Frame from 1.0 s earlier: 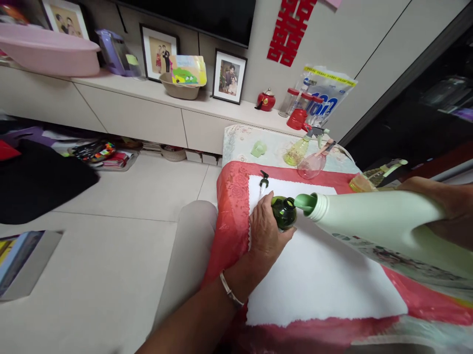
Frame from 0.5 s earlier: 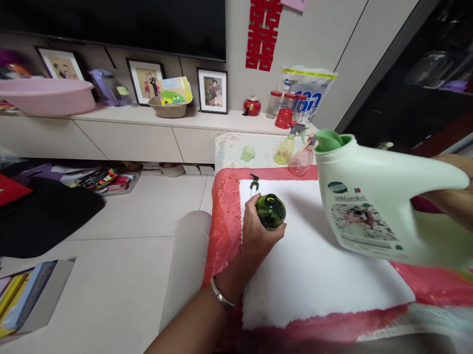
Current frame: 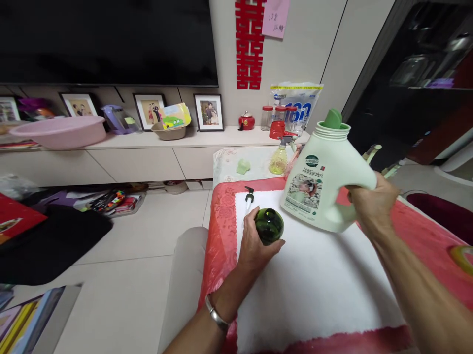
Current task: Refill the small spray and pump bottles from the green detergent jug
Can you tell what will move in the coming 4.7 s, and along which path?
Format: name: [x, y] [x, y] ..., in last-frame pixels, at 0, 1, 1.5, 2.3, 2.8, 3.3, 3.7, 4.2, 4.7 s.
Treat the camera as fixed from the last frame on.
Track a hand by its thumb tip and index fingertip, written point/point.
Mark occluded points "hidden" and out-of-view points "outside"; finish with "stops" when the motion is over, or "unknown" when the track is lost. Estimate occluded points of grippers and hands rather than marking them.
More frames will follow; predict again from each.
round dark green bottle: [269, 226] [267, 226] [267, 226] [267, 226] [267, 226] [267, 226] [269, 224] [294, 253] [298, 256]
dark pump head with white tube: [250, 197] [250, 197] [250, 197] [249, 191] [307, 225] [361, 225] [365, 216] [412, 224] [338, 232]
left hand: [280, 241]/[258, 208] [247, 218]/[239, 211] [248, 217]/[240, 211] [241, 205]/[240, 210] [291, 249]/[287, 259] [284, 240]/[276, 233] [284, 239]/[254, 199] [310, 279]/[288, 229] [315, 287]/[295, 233]

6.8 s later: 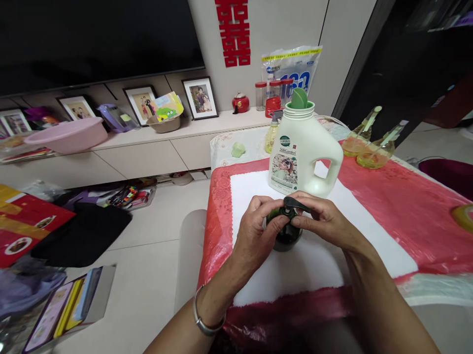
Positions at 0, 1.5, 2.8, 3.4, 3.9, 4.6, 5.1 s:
left hand: [285, 215]/[290, 205] [287, 219]/[285, 205] [289, 218]/[289, 209] [296, 250]/[278, 195] [296, 254]/[283, 210] stops

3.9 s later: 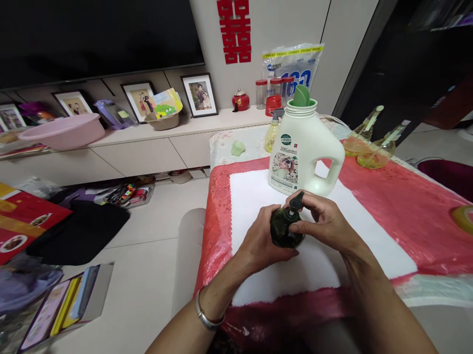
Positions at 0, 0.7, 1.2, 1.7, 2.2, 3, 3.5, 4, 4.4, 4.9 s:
right hand: [286, 225]/[287, 213] [286, 228]/[287, 212] [287, 226]/[285, 215] [292, 226]/[285, 217] [293, 226]/[281, 214] [284, 229]/[284, 213] [290, 228]/[283, 214] [290, 230]/[279, 214] [284, 230]/[283, 214] [291, 229]/[277, 210]

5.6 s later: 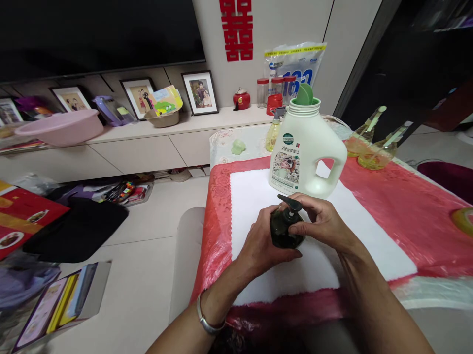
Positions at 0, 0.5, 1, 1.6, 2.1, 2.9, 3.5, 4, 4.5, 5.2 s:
round dark green bottle: [286, 229] [284, 229] [287, 225] [289, 211] [307, 214] [306, 216] [304, 212] [304, 209] [312, 207] [419, 176]
dark pump head with white tube: [293, 208] [292, 208] [292, 201] [302, 180] [340, 163] [340, 173] [336, 175] [337, 173] [351, 177] [470, 152]
left hand: [300, 258]/[281, 209] [294, 255]/[282, 207] [302, 249]/[281, 205] [304, 232]/[278, 190] [296, 227]/[302, 207] [303, 234]/[300, 213] [305, 237]/[298, 210] [310, 239]/[296, 209] [315, 243]/[298, 205] [311, 244]/[307, 219]
right hand: [287, 229]/[284, 213] [289, 228]/[282, 215] [292, 218]/[282, 208] [283, 226]/[285, 183] [326, 228]/[308, 173] [338, 198]/[323, 188] [339, 201]/[323, 187] [332, 200]/[321, 187] [306, 237]/[323, 194] [402, 179]/[460, 157]

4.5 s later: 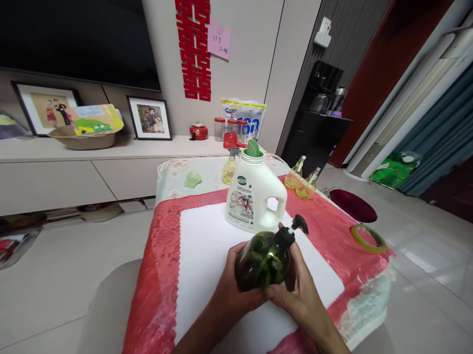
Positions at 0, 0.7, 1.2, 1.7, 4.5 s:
round dark green bottle: [264, 262] [330, 209] [325, 196] hidden [308, 199]
dark pump head with white tube: [289, 233] [348, 193] [337, 184] hidden [317, 189]
yellow spray bottle with grey trigger: [229, 170] [229, 170] [229, 170] [229, 170] [204, 224]
left hand: [271, 290]/[254, 244] [268, 289]/[264, 257] unknown
right hand: [264, 285]/[274, 231] [322, 210]/[346, 192] [318, 198]/[341, 186] unknown

